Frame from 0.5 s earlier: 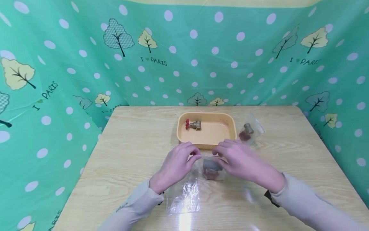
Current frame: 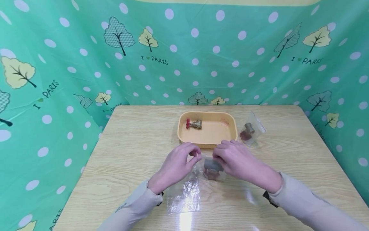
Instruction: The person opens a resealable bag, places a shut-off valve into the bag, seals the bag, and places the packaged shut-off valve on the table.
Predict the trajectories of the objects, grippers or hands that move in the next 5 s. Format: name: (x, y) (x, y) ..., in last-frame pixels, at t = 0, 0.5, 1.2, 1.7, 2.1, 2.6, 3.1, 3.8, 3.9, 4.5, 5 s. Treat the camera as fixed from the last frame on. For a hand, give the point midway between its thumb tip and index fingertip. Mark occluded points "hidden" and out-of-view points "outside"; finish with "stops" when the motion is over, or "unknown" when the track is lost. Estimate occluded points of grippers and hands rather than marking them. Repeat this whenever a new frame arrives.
clear resealable bag containing a grey valve with red handle: (214, 169) (216, 168) (225, 165) (235, 163) (244, 162) (253, 159) (261, 158) (271, 154) (271, 154) (269, 145) (266, 136)
right hand: (214, 161) (217, 161) (231, 158) (242, 158) (249, 156) (260, 153) (271, 152) (280, 147) (280, 146) (279, 137) (275, 126)

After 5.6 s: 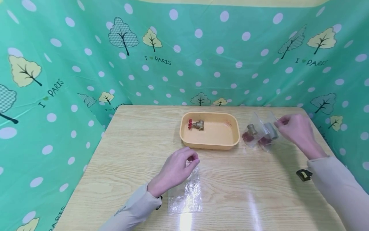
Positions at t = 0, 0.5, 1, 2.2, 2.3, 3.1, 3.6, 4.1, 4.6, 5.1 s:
empty clear resealable bag: (186, 189) (186, 189) (186, 189) (186, 189) (186, 189) (187, 187) (188, 187) (193, 184) (196, 182) (204, 182)
left hand: (196, 164) (197, 164) (190, 159) (181, 184) (182, 184) (183, 188) (182, 193) (190, 190) (195, 189) (202, 189)
right hand: (277, 124) (275, 121) (268, 120) (217, 164) (216, 165) (216, 173) (216, 175) (217, 175) (216, 167) (219, 166)

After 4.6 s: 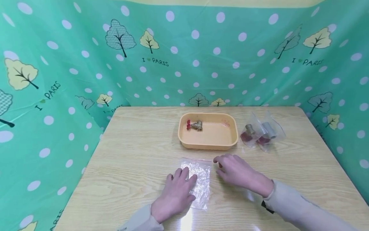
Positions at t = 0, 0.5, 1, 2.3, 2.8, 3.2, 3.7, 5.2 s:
empty clear resealable bag: (194, 183) (202, 182) (207, 182) (217, 167) (218, 161) (218, 161) (219, 161) (215, 165)
left hand: (194, 190) (201, 189) (205, 189) (216, 178) (225, 161) (220, 159) (218, 160) (215, 166)
right hand: (215, 167) (218, 166) (220, 167) (232, 162) (229, 164) (224, 166) (216, 167) (214, 166)

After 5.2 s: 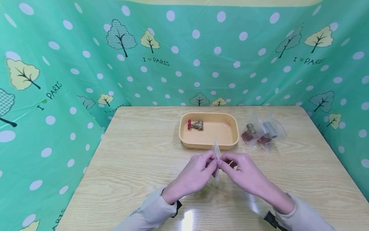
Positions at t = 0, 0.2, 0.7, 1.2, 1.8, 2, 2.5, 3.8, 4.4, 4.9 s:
left hand: (216, 166) (217, 165) (216, 166) (216, 166) (212, 166) (211, 165) (212, 166) (221, 163) (222, 162) (221, 159)
right hand: (215, 166) (216, 166) (216, 166) (218, 159) (219, 164) (219, 164) (216, 166) (219, 160) (221, 160) (217, 165)

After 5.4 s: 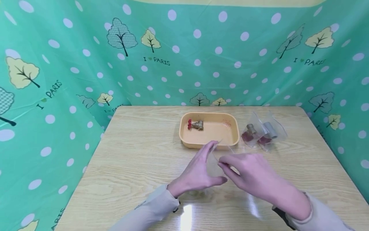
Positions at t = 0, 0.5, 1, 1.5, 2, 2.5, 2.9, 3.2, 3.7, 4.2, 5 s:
left hand: (221, 161) (215, 170) (222, 158) (219, 161) (217, 163) (215, 164) (213, 164) (210, 164) (209, 164) (209, 165) (210, 167)
right hand: (218, 167) (226, 156) (218, 172) (224, 175) (236, 172) (231, 170) (229, 150) (229, 136) (227, 120) (221, 115) (202, 122)

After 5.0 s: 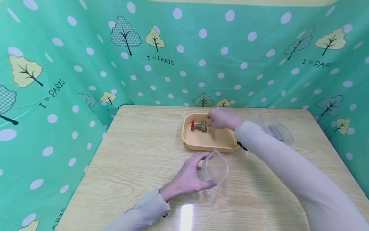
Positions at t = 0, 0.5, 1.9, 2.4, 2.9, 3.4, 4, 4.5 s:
empty clear resealable bag: (215, 168) (212, 167) (213, 162) (212, 161) (211, 161) (210, 159) (212, 158) (213, 158)
brass shut-off valve with red handwheel: (199, 126) (197, 126) (205, 132) (206, 135) (206, 131) (209, 133) (215, 130) (220, 126)
left hand: (213, 171) (210, 170) (211, 163) stops
right hand: (205, 124) (203, 129) (209, 132) (211, 135) (207, 130) (209, 131) (214, 129) (218, 125)

